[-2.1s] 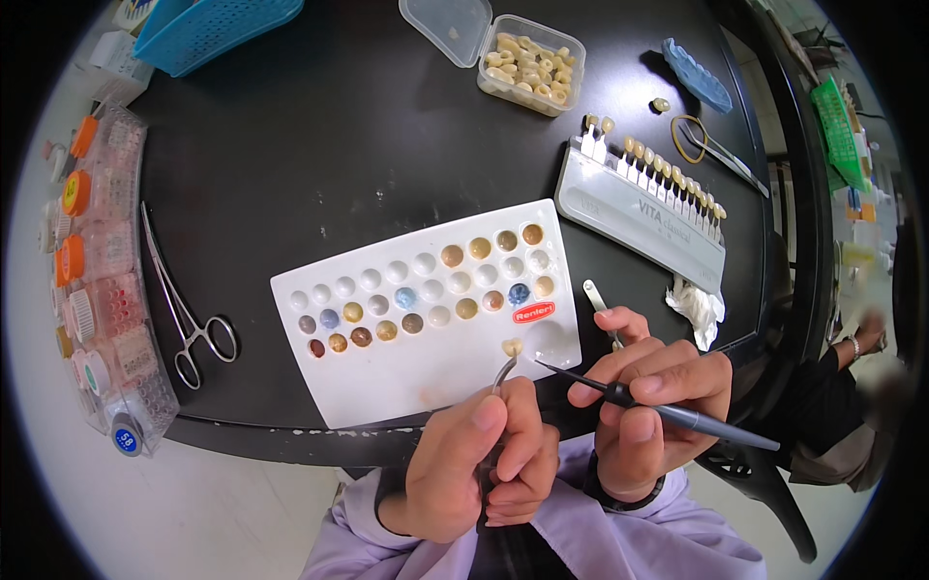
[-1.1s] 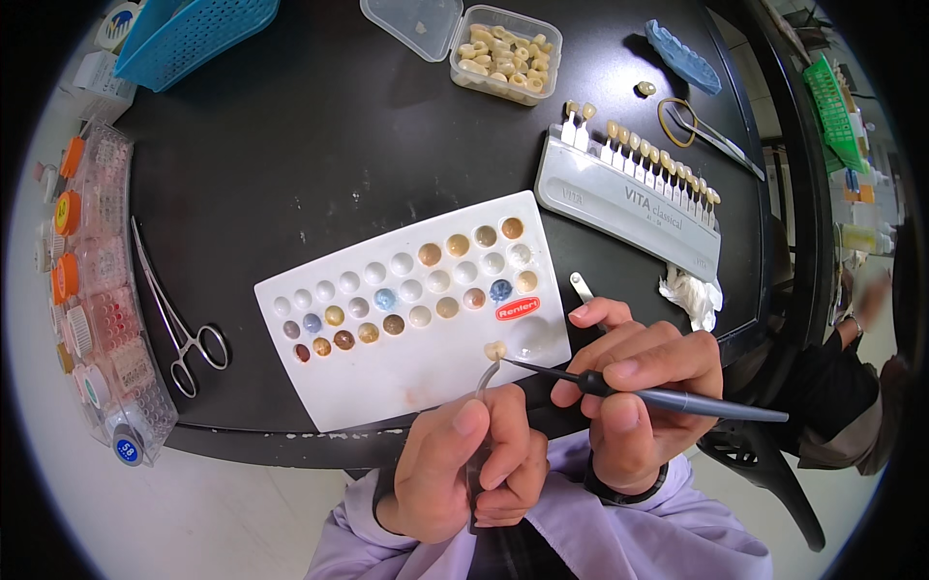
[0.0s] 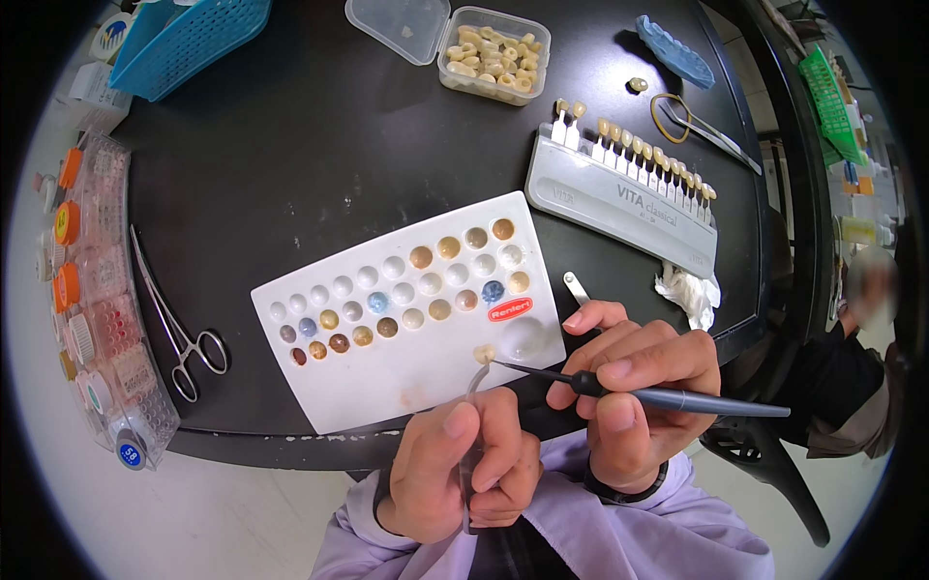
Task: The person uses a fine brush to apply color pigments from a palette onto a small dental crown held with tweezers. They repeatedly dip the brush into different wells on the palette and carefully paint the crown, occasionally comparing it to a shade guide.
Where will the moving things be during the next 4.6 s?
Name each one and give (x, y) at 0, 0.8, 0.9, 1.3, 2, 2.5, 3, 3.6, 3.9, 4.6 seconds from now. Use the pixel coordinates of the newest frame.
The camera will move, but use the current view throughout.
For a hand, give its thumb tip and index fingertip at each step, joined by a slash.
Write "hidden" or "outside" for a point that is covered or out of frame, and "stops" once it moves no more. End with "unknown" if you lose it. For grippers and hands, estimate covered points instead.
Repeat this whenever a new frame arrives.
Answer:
fine brush with dark blue-grey handle: (644, 394) (648, 406) (658, 406) (680, 303) (676, 294) (666, 342) (683, 307) (678, 296) (676, 294) (635, 414)
curved metal tweezers: hidden (469, 454) (473, 452) (465, 452) (468, 455) (462, 458) (459, 459) (463, 458) (457, 456) (439, 451)
small ivory dental crown: hidden (488, 357) (493, 356) (493, 356) (497, 361) (480, 369) (485, 380) (490, 378) (483, 376) (463, 369)
right hand: (592, 409)/(620, 366) (582, 416)/(617, 382) (602, 416)/(637, 379) (587, 277)/(607, 251) (589, 269)/(594, 250) (697, 352)/(656, 310) (596, 280)/(619, 257) (586, 265)/(607, 248) (583, 264)/(605, 246) (593, 434)/(626, 394)

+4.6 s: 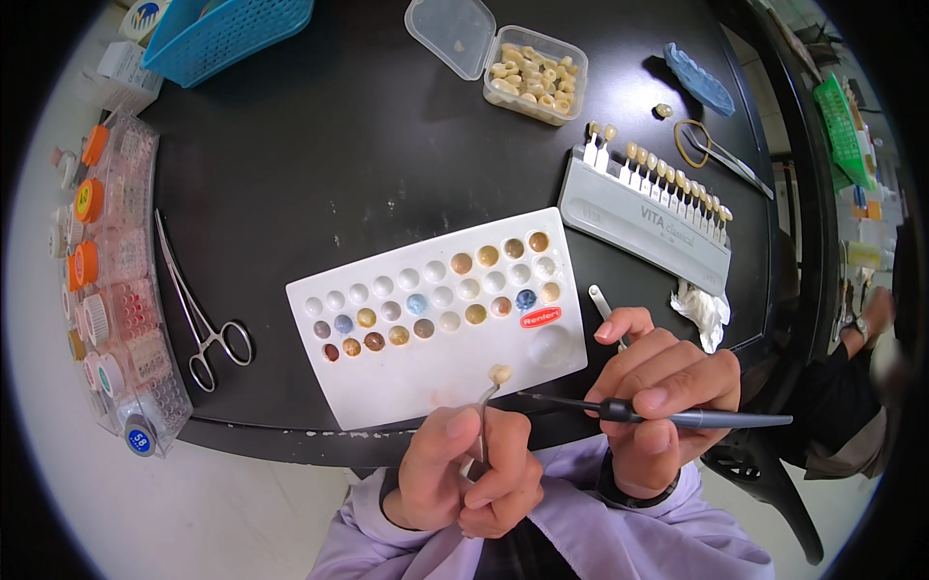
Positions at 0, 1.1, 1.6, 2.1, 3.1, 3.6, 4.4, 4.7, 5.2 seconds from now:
fine brush with dark blue-grey handle: (660, 415) (651, 402) (652, 401) (658, 402) (672, 413) (657, 405) (697, 397) (616, 481) (623, 478)
curved metal tweezers: (473, 451) (470, 448) hidden hidden (482, 456) (474, 453) (458, 470) (439, 463) (445, 469)
small ivory dental crown: (499, 373) (492, 372) hidden hidden (503, 377) (496, 377) (480, 409) (453, 411) (464, 413)
right hand: (621, 434)/(654, 396) (614, 419)/(633, 375) (623, 413)/(637, 375) (624, 420)/(637, 378) (634, 429)/(660, 389) (619, 417)/(638, 379) (718, 420)/(709, 363) (593, 505)/(612, 446) (585, 477)/(616, 434)

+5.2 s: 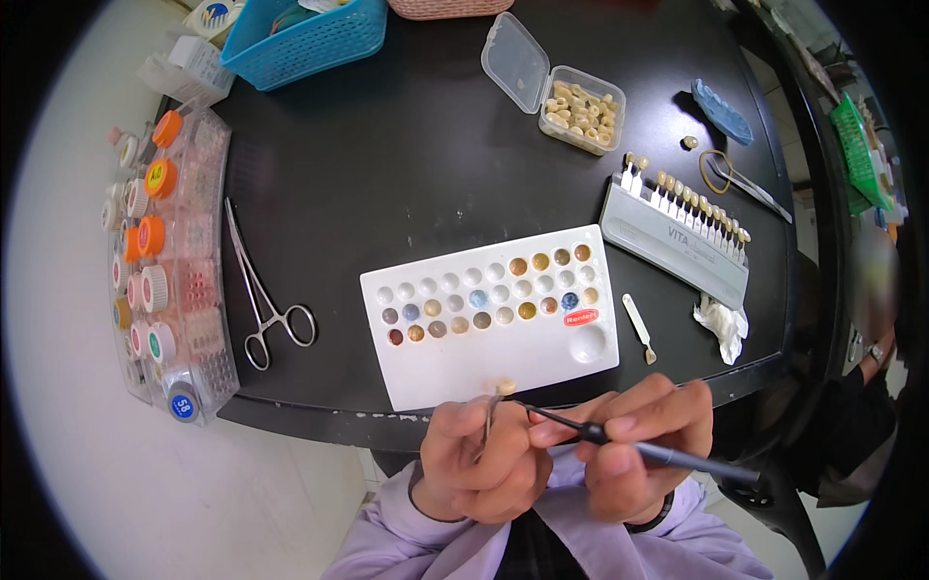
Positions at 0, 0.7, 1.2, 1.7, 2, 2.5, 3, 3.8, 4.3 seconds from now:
fine brush with dark blue-grey handle: (639, 448) (747, 423) (805, 367) (809, 287) (805, 291) (799, 284) (799, 271) (787, 286) (789, 281)
curved metal tweezers: (483, 436) (612, 429) (663, 381) (682, 281) (670, 275) (659, 280) (668, 295) (667, 310) (669, 307)
small ivory dental crown: (505, 387) (609, 356) (663, 278) (675, 233) (661, 240) (645, 248) (654, 267) (651, 291) (652, 293)
left hand: (473, 402)/(468, 466) (610, 403)/(624, 436) (669, 333)/(680, 368) (693, 270)/(693, 322) (678, 270)/(684, 323) (667, 276)/(673, 323) (675, 287)/(684, 341) (682, 303)/(683, 355) (676, 291)/(687, 346)
right hand: (606, 445)/(634, 410) (761, 414)/(733, 379) (812, 356)/(795, 315) (810, 277)/(783, 255) (805, 286)/(780, 268) (815, 290)/(778, 277) (827, 301)/(785, 280) (788, 293)/(781, 291) (789, 287)/(782, 295)

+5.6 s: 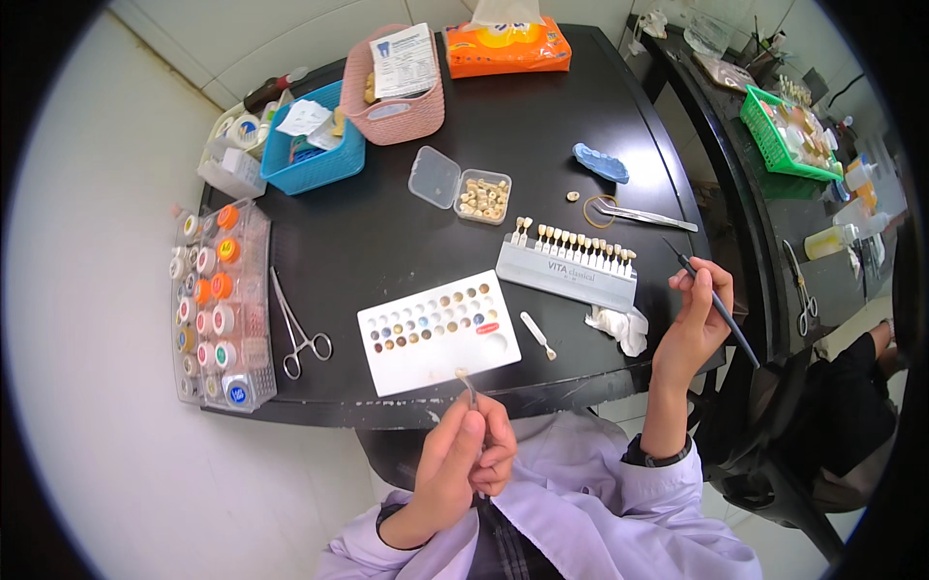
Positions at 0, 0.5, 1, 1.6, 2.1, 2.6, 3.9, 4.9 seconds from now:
fine brush with dark blue-grey handle: (714, 297) (709, 292) (713, 295) (705, 346) (695, 350) (693, 340) (716, 346) (679, 298)
curved metal tweezers: (476, 428) (486, 507) (501, 518) (548, 442) (578, 361) (570, 359) (558, 371) (574, 370)
small ivory dental crown: (462, 374) (471, 460) (487, 477) (541, 402) (571, 326) (561, 327) (552, 343) (581, 352)
left hand: (470, 407)/(496, 434) (478, 503)/(511, 513) (496, 514)/(526, 522) (545, 434)/(564, 452) (576, 359)/(591, 384) (572, 356)/(588, 384) (559, 373)/(572, 398) (574, 372)/(581, 394)
right hand: (705, 272)/(693, 264) (696, 265)/(679, 260) (703, 266)/(685, 254) (677, 337)/(680, 331) (658, 341)/(660, 335) (672, 328)/(674, 333) (705, 325)/(702, 305) (638, 273)/(650, 253)

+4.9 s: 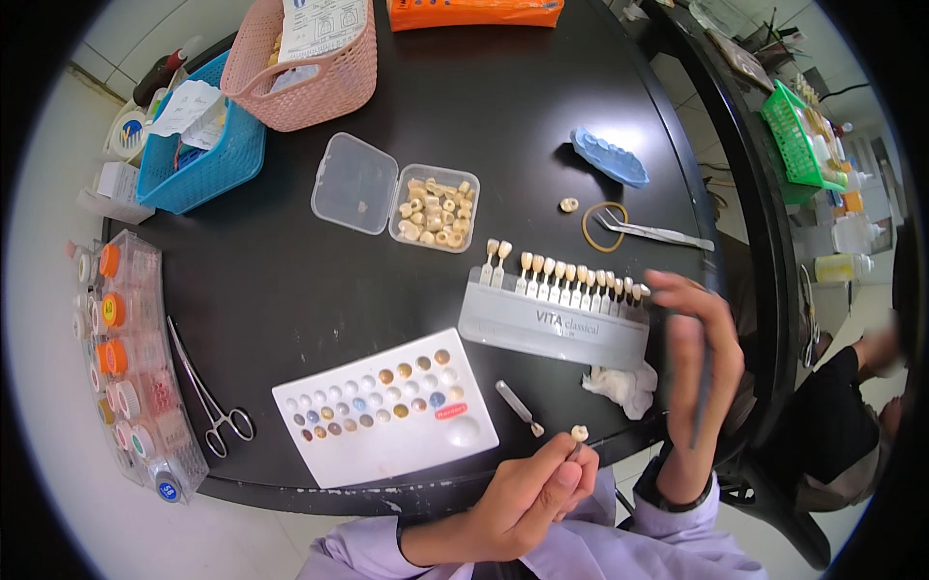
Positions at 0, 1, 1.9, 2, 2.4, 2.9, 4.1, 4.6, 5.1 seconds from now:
fine brush with dark blue-grey handle: (707, 362) (677, 309) (684, 320) (685, 321) (685, 322) (673, 318) (766, 348) (559, 391) (581, 441)
curved metal tweezers: (570, 457) (580, 465) (576, 467) (576, 467) (576, 467) (581, 464) (477, 494) (383, 488) (407, 487)
small ivory dental crown: (579, 432) (589, 447) (586, 450) (586, 450) (586, 450) (593, 445) (477, 471) (365, 470) (398, 469)
left hand: (574, 468)/(577, 480) (580, 482)/(591, 465) (573, 476)/(578, 487) (576, 477)/(578, 490) (576, 487)/(593, 446) (581, 482)/(586, 478) (472, 510)/(496, 445) (369, 501)/(422, 513) (394, 496)/(439, 498)
right hand: (657, 326)/(671, 294) (583, 362)/(649, 325) (582, 359)/(651, 333) (573, 371)/(654, 337) (569, 372)/(654, 337) (580, 357)/(650, 321) (756, 332)/(759, 289) (533, 396)/(544, 358) (514, 437)/(542, 408)

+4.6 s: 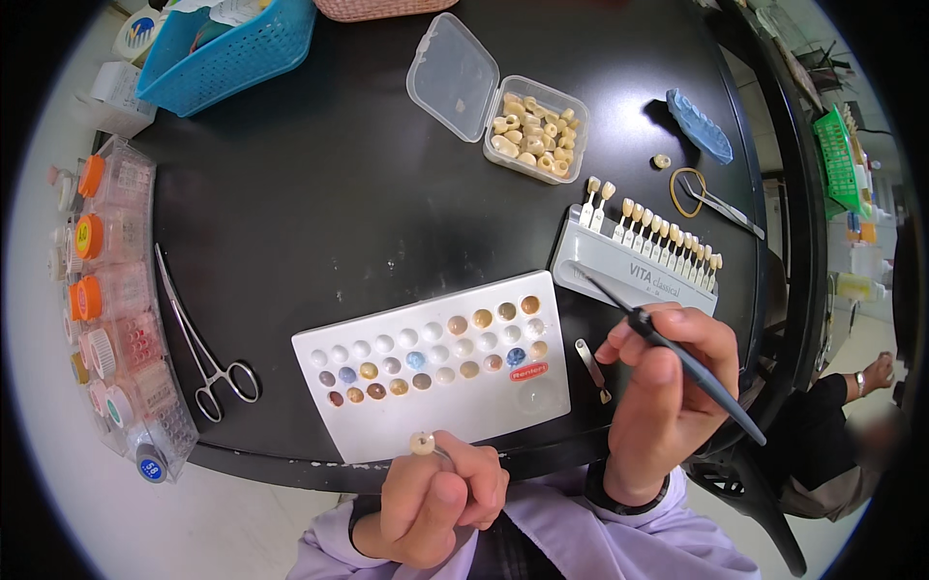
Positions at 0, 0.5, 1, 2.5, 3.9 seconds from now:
fine brush with dark blue-grey handle: (675, 352) (683, 409) (682, 401) (688, 392) (696, 383)
curved metal tweezers: (446, 465) (469, 461) (482, 470) (527, 451) (526, 457)
small ivory dental crown: (422, 442) (458, 439) (485, 449) (539, 416) (537, 424)
left hand: (436, 486)/(487, 492) (459, 474)/(501, 472) (488, 482)/(511, 462) (510, 468)/(546, 498) (509, 471)/(544, 505)
right hand: (648, 356)/(658, 314) (610, 403)/(639, 371) (618, 397)/(629, 366) (640, 380)/(649, 348) (641, 361)/(642, 332)

